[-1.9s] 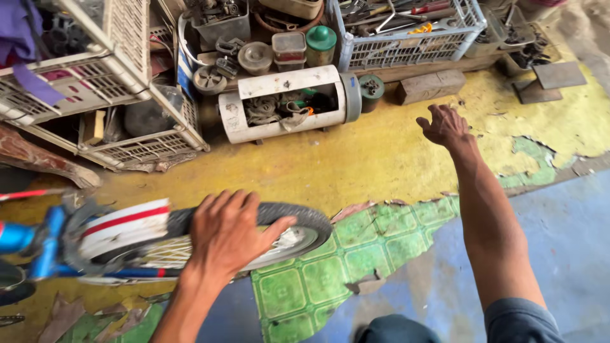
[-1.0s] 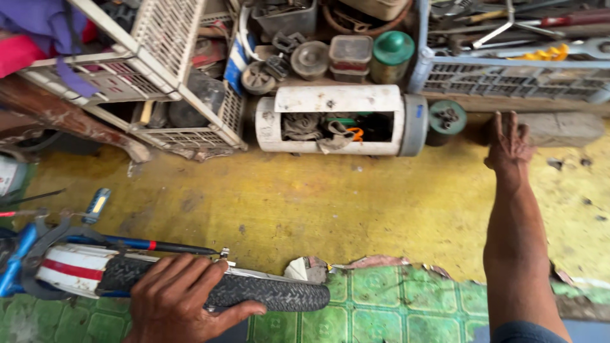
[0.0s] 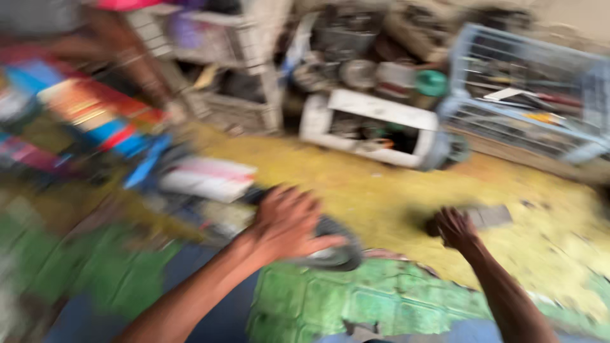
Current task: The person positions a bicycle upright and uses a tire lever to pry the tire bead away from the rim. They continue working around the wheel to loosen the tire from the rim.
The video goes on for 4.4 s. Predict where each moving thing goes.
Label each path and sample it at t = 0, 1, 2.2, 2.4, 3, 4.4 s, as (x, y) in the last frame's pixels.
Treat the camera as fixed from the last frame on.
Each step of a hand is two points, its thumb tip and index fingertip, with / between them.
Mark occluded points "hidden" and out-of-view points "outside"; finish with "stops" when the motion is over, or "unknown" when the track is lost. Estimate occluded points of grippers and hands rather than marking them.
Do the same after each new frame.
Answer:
blue bicycle with white fenders: (124, 157) (126, 158) (126, 158) (126, 158) (125, 160) (109, 155)
wooden block: (474, 219) (137, 260) (132, 204) (133, 203) (133, 203) (112, 199)
left hand: (339, 244)/(314, 206) (84, 274)/(81, 252) (154, 215)/(128, 198) (154, 210)/(128, 194) (154, 214)/(127, 197) (137, 202)/(113, 189)
right hand: (437, 239)/(428, 207) (148, 268)/(166, 237) (110, 162)/(121, 140) (84, 111)/(125, 85) (131, 134)/(167, 114) (86, 99)/(126, 106)

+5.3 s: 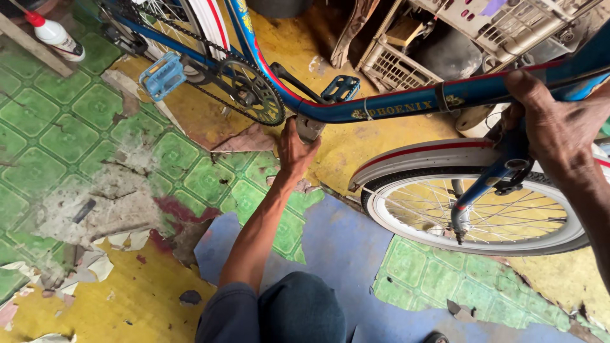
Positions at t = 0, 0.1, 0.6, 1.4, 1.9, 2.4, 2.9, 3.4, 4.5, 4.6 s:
blue bicycle with white fenders: (400, 106) (399, 107) (402, 109) (403, 109) (407, 108) (410, 104) (393, 100) (381, 97) (371, 107) (371, 107)
wooden block: (309, 129) (308, 129) (305, 128) (303, 130) (301, 132) (300, 135) stops
left hand: (323, 134)/(299, 112) (322, 134)/(297, 112) (322, 136)/(295, 112) (325, 136)/(295, 108) (321, 143)/(290, 117) (393, 159)/(382, 128) (452, 201)/(460, 156) (447, 199)/(461, 159) (528, 303)/(523, 239) (559, 322)/(552, 250)
right hand: (509, 76)/(527, 90) (504, 81)/(521, 92) (508, 100)/(521, 89) (505, 114)/(522, 100) (517, 116)/(536, 99) outside (572, 192)/(589, 170) (552, 214)/(559, 204) outside/(609, 295) outside

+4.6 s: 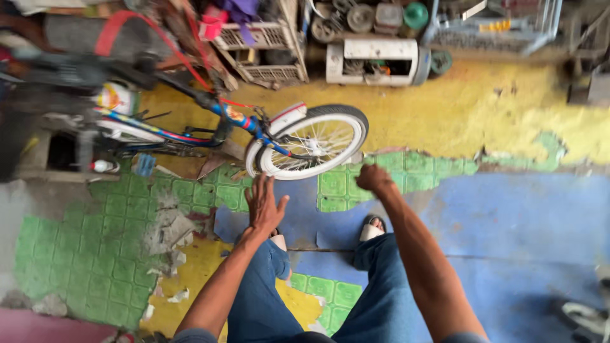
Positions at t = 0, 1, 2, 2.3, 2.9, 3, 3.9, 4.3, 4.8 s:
metal tire levers: hidden outside outside outside outside outside (188, 320) (184, 338) (221, 305)
left hand: (287, 192)/(271, 169) outside outside outside outside outside outside (162, 329)/(179, 327) (210, 290)/(224, 291)
right hand: (347, 174)/(358, 168) outside outside outside (211, 334)/(207, 332) (209, 336)/(206, 334) (190, 330)/(190, 334) outside (216, 314)/(220, 312)

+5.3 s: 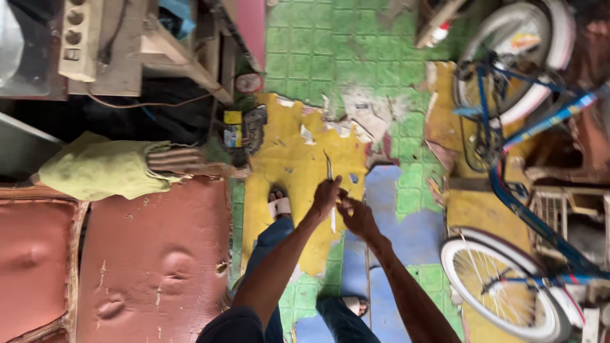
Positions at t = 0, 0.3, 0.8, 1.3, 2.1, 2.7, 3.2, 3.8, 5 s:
metal tire levers: (332, 193) (274, 149) (264, 125) (256, 134) (280, 115) (369, 180) (407, 299) (415, 285) (387, 222)
small oval parts container: (249, 85) (249, 85) (249, 85) (248, 86) (305, 85) (395, 196) (425, 317) (420, 301) (423, 253)
red oval lid: (249, 83) (249, 83) (249, 83) (248, 85) (305, 83) (396, 196) (427, 318) (422, 302) (410, 222)
left hand: (343, 172)/(344, 184) (283, 134)/(291, 147) (270, 121)/(277, 133) (262, 137)/(267, 147) (288, 114)/(290, 127) (382, 199)/(384, 179) (401, 319)/(427, 287) (400, 294)/(426, 284) (408, 217)/(397, 216)
right hand: (338, 202)/(339, 196) (303, 140)/(302, 143) (270, 93)/(275, 98) (248, 85)/(261, 79) (311, 84)/(318, 82) (405, 203)/(410, 201) (436, 329)/(439, 325) (423, 308)/(423, 307) (418, 263)/(424, 260)

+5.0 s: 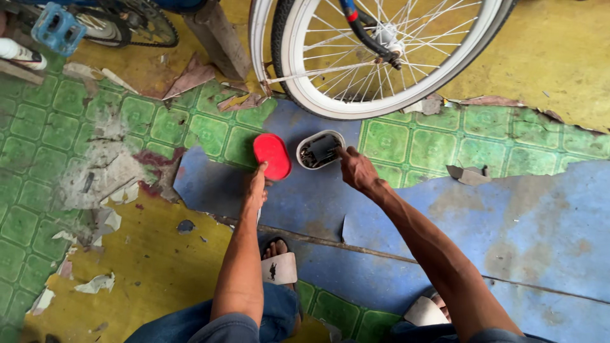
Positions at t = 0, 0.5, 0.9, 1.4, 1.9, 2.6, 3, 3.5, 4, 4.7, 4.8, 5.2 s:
metal tire levers: (260, 195) (264, 174) (272, 173) (286, 161) (283, 153) stops
red oval lid: (272, 156) (286, 152) stops
left hand: (268, 156)/(269, 171) (276, 164)/(266, 172) (280, 155)/(273, 163) (294, 144)/(276, 134) (356, 100)/(353, 83) (352, 102)/(342, 88) (352, 102)/(341, 79) (354, 94)/(355, 84) (353, 91)/(351, 91) (349, 100)/(353, 87) stops
right hand: (341, 160)/(337, 148) (332, 160)/(334, 165) (312, 132)/(309, 131) (333, 152)/(336, 150) (376, 98)/(378, 90) (358, 98)/(370, 84) (354, 97)/(359, 87) (351, 90)/(368, 77) (352, 84)/(364, 73) (352, 84)/(359, 80) stops

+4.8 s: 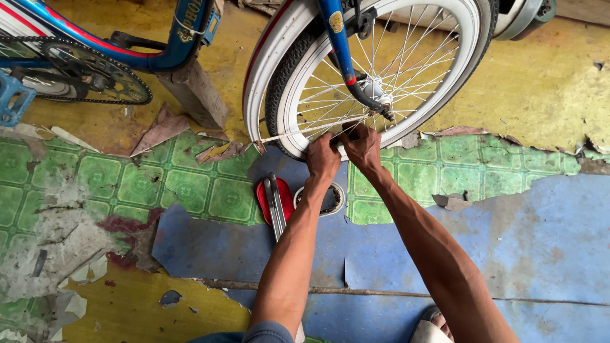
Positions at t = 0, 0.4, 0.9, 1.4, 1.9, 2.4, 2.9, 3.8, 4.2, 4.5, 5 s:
right hand: (337, 130)/(341, 123) (337, 132)/(341, 124) (341, 130)/(344, 127) (340, 127)/(343, 131) (338, 124)/(339, 122) (337, 126)/(336, 128) (336, 126)/(341, 132) (339, 128)/(345, 136) (337, 124)/(340, 134) (333, 123)/(346, 135) (334, 126)/(336, 130)

